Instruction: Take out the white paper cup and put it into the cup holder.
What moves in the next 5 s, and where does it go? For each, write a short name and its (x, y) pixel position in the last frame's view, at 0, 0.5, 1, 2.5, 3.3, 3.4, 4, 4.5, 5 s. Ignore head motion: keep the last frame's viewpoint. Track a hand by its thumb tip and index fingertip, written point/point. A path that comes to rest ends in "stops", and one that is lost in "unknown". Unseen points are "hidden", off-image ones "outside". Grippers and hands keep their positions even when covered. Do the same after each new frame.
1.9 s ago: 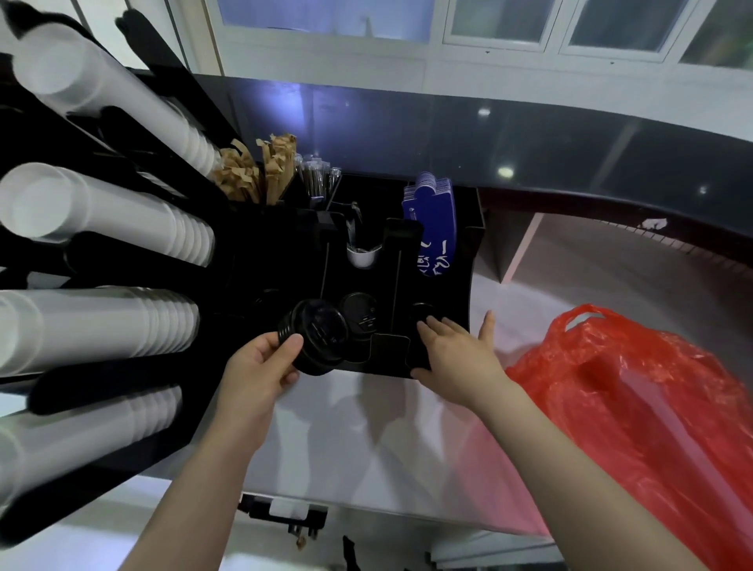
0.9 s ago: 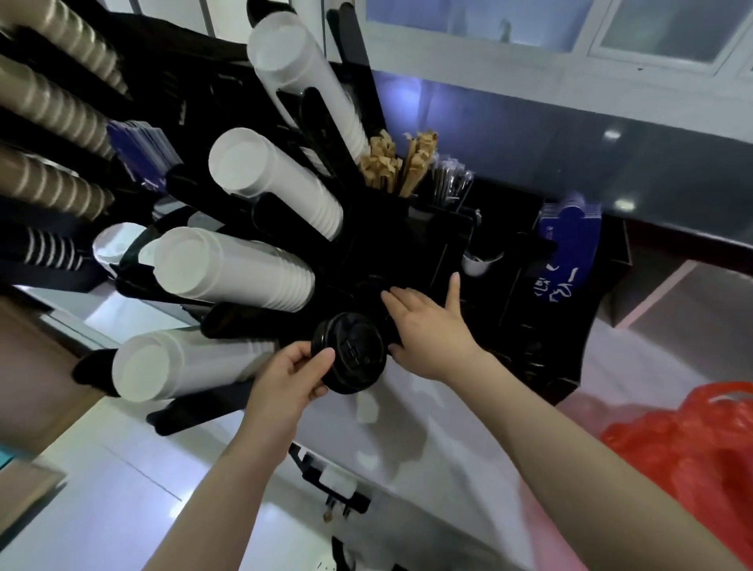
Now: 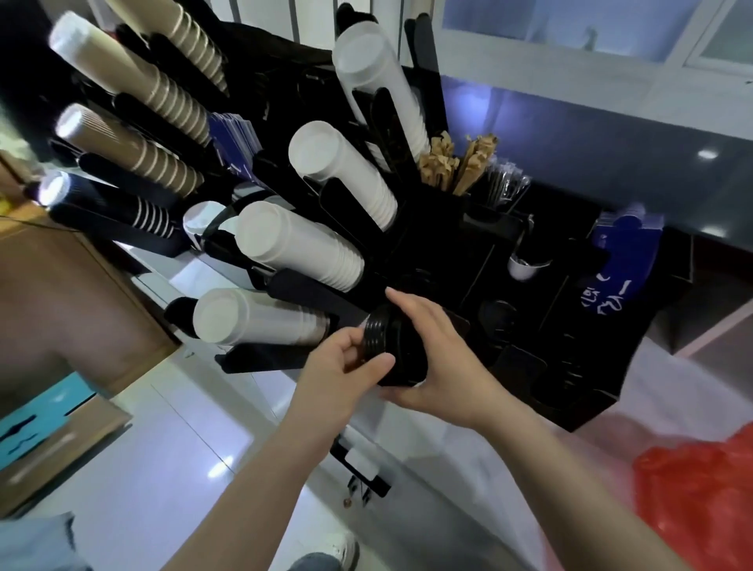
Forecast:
stack of black cup lids: (394, 345) (207, 323) (58, 279) (260, 244) (278, 263) (271, 268) stops
left hand: (390, 356)/(391, 338) (194, 339)/(189, 309) (33, 288)/(37, 263) (237, 267)/(258, 228) (237, 268)/(256, 226) (237, 268)/(257, 227) (194, 187)/(208, 136) (212, 161)/(239, 87) (399, 327)/(432, 241)
right hand: (376, 392)/(386, 285) (177, 367)/(217, 254) (46, 317)/(73, 232) (253, 259)/(279, 217) (271, 278)/(291, 237) (268, 283)/(286, 247) (205, 177)/(208, 150) (275, 171)/(258, 133) (476, 327)/(472, 296)

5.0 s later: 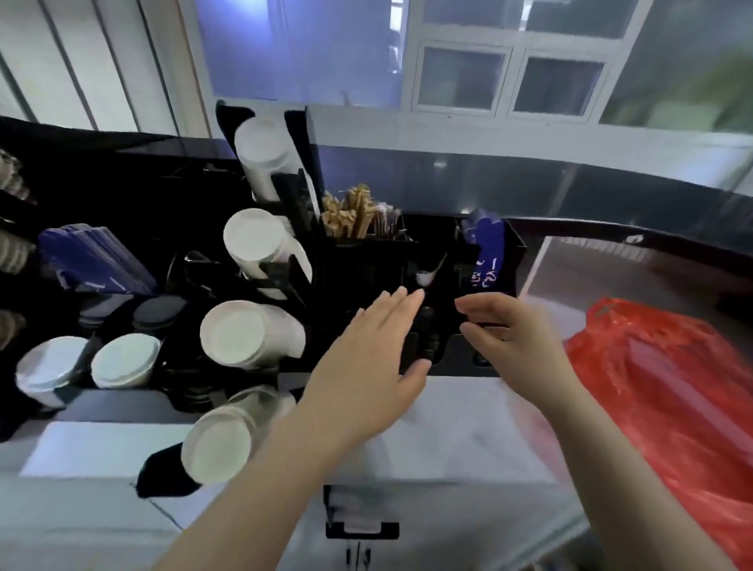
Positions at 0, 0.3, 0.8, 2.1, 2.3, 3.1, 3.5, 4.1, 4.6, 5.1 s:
stack of black cup lids: hidden (431, 317) (437, 314) (457, 336) (455, 350) (431, 337) (466, 330) (466, 334) (429, 324) (408, 317)
left hand: (426, 350)/(422, 275) (445, 377)/(411, 321) (415, 367)/(401, 317) (452, 351)/(464, 347) (443, 363)/(452, 363) (421, 349)/(424, 343) (448, 346)/(463, 343) (456, 352)/(466, 350) (413, 342)/(420, 336) (387, 339)/(402, 335)
right hand: (461, 326)/(453, 304) (474, 323)/(468, 303) (440, 319)/(433, 294) (450, 374)/(440, 309) (472, 355)/(471, 310) (484, 329)/(488, 280) (465, 358)/(465, 300) (463, 373)/(466, 301) (489, 356)/(475, 325) (493, 338)/(478, 310)

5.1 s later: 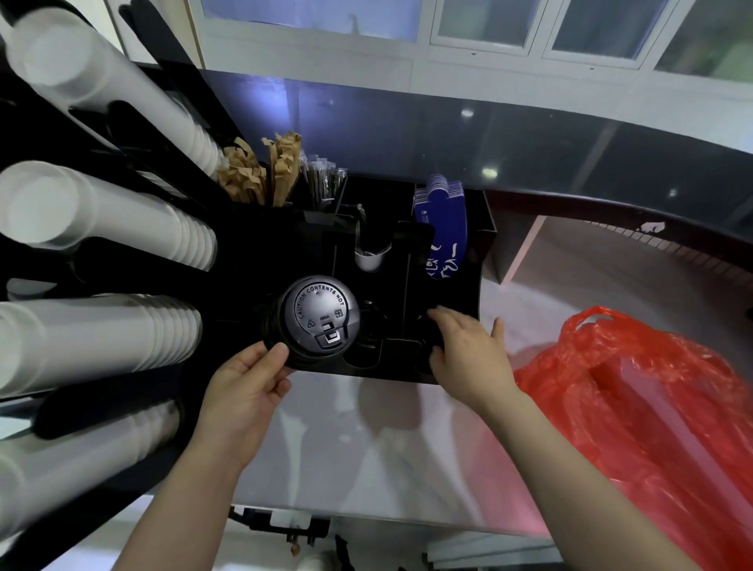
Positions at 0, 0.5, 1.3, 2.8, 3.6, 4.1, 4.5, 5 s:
stack of black cup lids: (315, 320) (277, 331) (302, 349) outside outside outside (12, 349) (60, 331)
left hand: (285, 346)/(293, 348) (247, 358)/(250, 355) (285, 372)/(295, 376) outside outside outside outside/(6, 312) outside/(13, 312)
right hand: (439, 347)/(429, 308) (378, 355)/(353, 319) (341, 372)/(346, 290) outside outside outside outside/(30, 304) (46, 365)/(70, 294)

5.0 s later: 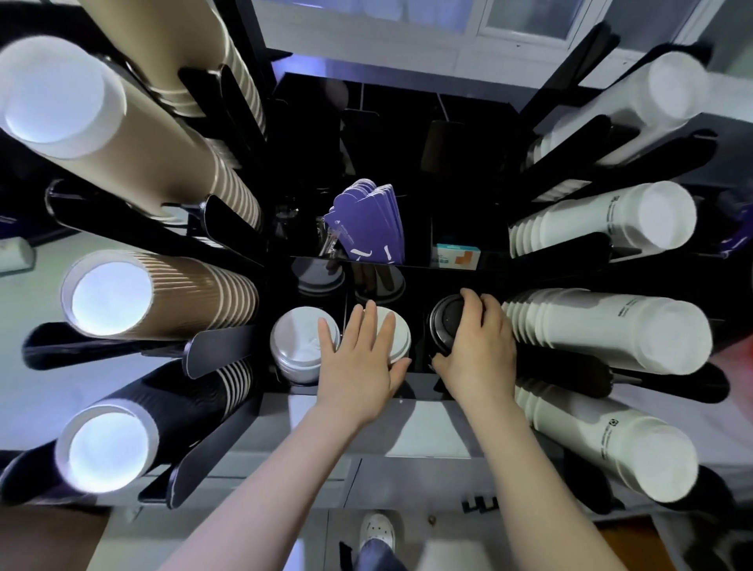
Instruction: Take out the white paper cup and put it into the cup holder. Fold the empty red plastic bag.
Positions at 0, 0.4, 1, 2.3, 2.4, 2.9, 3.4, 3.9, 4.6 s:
stack of black cup lids: (453, 324) (449, 333) (455, 342) hidden hidden hidden hidden hidden hidden
red plastic bag: outside outside outside outside outside outside outside outside (723, 356)
left hand: (403, 354)/(386, 309) (403, 355)/(386, 309) (403, 355)/(386, 309) (728, 395)/outside outside outside outside outside outside
right hand: (437, 355)/(467, 290) (428, 357)/(461, 305) (453, 371)/(440, 333) outside outside outside outside outside outside

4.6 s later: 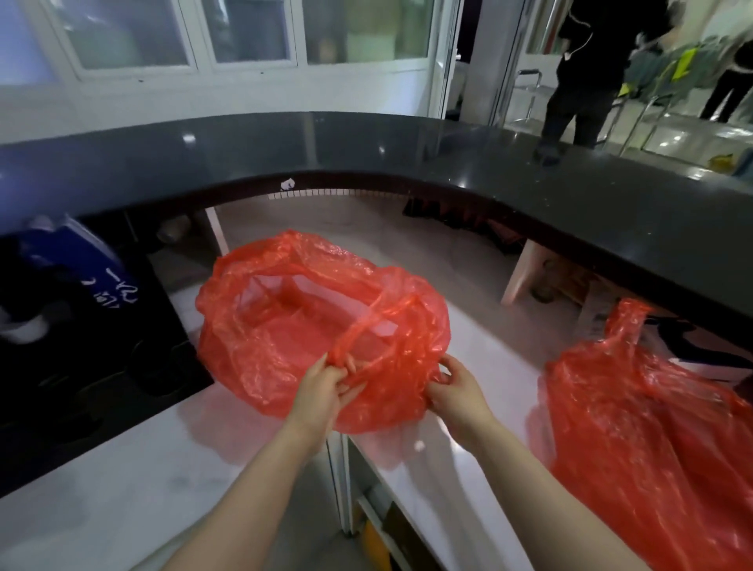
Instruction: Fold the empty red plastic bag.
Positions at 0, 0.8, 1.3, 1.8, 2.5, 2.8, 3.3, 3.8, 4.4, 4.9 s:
red plastic bag: (321, 330) (374, 344) (365, 344) (397, 295) (410, 282) (421, 286) (440, 297) (422, 306) (381, 310) (386, 341)
left hand: (345, 372)/(352, 369) (260, 333)/(262, 323) (227, 367)/(242, 351) (234, 343)/(240, 333) (234, 300)/(252, 316) (238, 282)/(258, 293) (251, 274)/(261, 274) (274, 295)/(268, 291) (323, 356)/(344, 292) (360, 402)/(360, 368)
right hand: (425, 393)/(420, 358) (517, 355)/(508, 345) (477, 355)/(476, 365) (523, 322)/(519, 310) (555, 283)/(550, 292) (538, 293)/(554, 289) (652, 346)/(638, 310) (584, 364)/(579, 327) (509, 400)/(477, 370) (468, 379)/(456, 341)

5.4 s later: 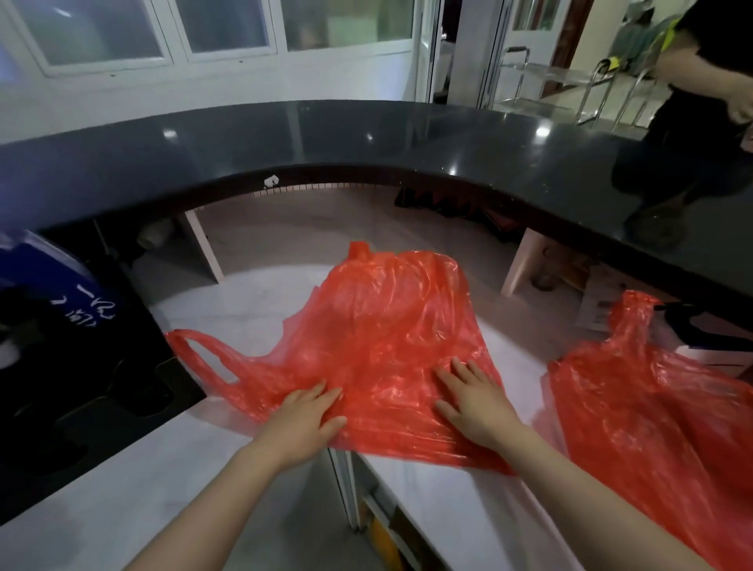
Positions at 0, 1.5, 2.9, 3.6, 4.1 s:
red plastic bag: (376, 359) (361, 336) (388, 364) (405, 375) (403, 378)
left hand: (344, 412)/(340, 378) (314, 227)/(324, 217) (258, 235)/(266, 239) (280, 259)/(286, 253) (388, 291)/(388, 264)
right hand: (435, 398)/(436, 366) (472, 309)/(466, 312) (529, 323)/(540, 324) (544, 321)/(550, 323) (473, 334)/(497, 309)

